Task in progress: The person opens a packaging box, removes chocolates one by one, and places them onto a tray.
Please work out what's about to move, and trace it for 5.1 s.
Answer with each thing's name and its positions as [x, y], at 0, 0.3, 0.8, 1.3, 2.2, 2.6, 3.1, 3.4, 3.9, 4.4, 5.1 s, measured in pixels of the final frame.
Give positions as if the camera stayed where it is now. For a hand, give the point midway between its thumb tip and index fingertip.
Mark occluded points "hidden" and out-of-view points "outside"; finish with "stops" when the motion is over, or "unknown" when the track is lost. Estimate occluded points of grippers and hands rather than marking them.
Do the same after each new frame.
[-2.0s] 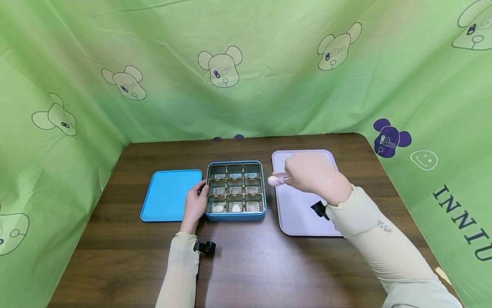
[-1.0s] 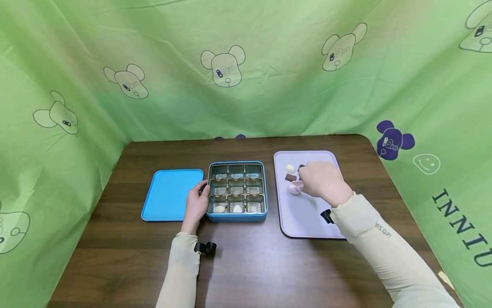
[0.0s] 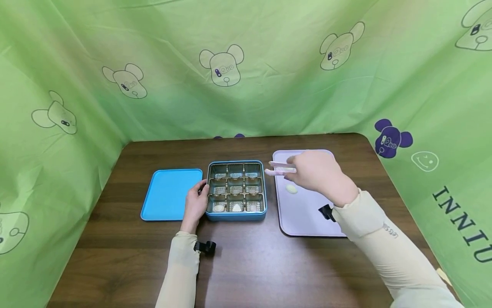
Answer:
pink plastic tongs: [283, 169] [262, 175] [246, 198] [240, 202] [232, 207] [234, 206] [238, 196] [245, 189] [272, 179] [299, 175] [311, 184]
teardrop white chocolate: [236, 208] [236, 208] [236, 208] [236, 208] hidden hidden [236, 200] [241, 192] [265, 182] [293, 178] [306, 187]
right hand: [303, 176] [280, 178] [264, 199] [261, 202] [248, 203] [250, 203] [259, 193] [267, 188] [292, 183] [320, 177] [330, 183]

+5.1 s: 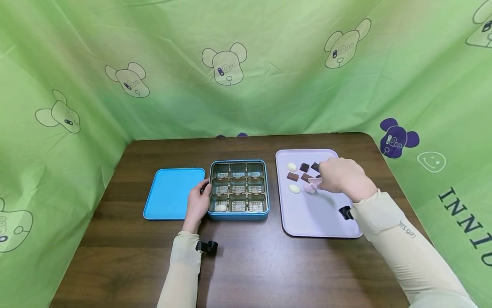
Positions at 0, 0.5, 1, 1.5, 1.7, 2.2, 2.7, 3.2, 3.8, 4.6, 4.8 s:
pink plastic tongs: [314, 185] [314, 186] [301, 172] [256, 177] [247, 184] [234, 198] [226, 202] [219, 206] hidden hidden hidden
right hand: [333, 184] [331, 185] [321, 178] [276, 181] [266, 186] [253, 199] [246, 202] [235, 201] [227, 200] stops

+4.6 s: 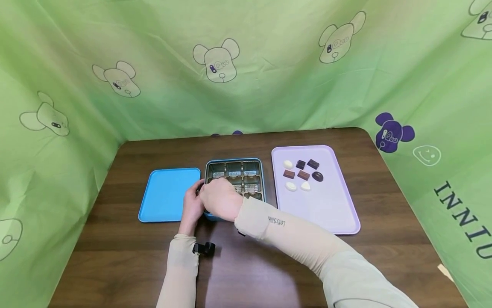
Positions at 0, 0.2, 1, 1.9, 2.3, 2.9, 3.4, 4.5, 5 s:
pink plastic tongs: hidden hidden hidden hidden hidden [210, 206] [219, 200] [294, 171] [316, 173]
oval white chocolate: hidden hidden hidden hidden hidden [209, 205] [215, 199] [284, 170] [305, 173]
right hand: [221, 198] [221, 198] [220, 201] [221, 200] [221, 200] [225, 201] [239, 198] [314, 174] [335, 175]

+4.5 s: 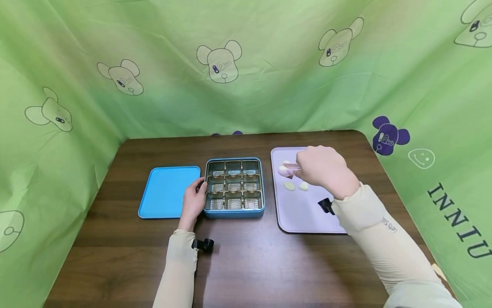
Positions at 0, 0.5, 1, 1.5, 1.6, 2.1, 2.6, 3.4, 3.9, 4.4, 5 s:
pink plastic tongs: [293, 169] [314, 172] [327, 181] [326, 186] [326, 186] [326, 186] [328, 180] [319, 154] [352, 161] [359, 177] [356, 179]
oval white chocolate: [283, 169] [304, 172] [318, 181] [319, 187] stops
right hand: [312, 173] [333, 174] [343, 183] [344, 186] [344, 187] [342, 187] [345, 183] [336, 156] [367, 163] [375, 181] [372, 187]

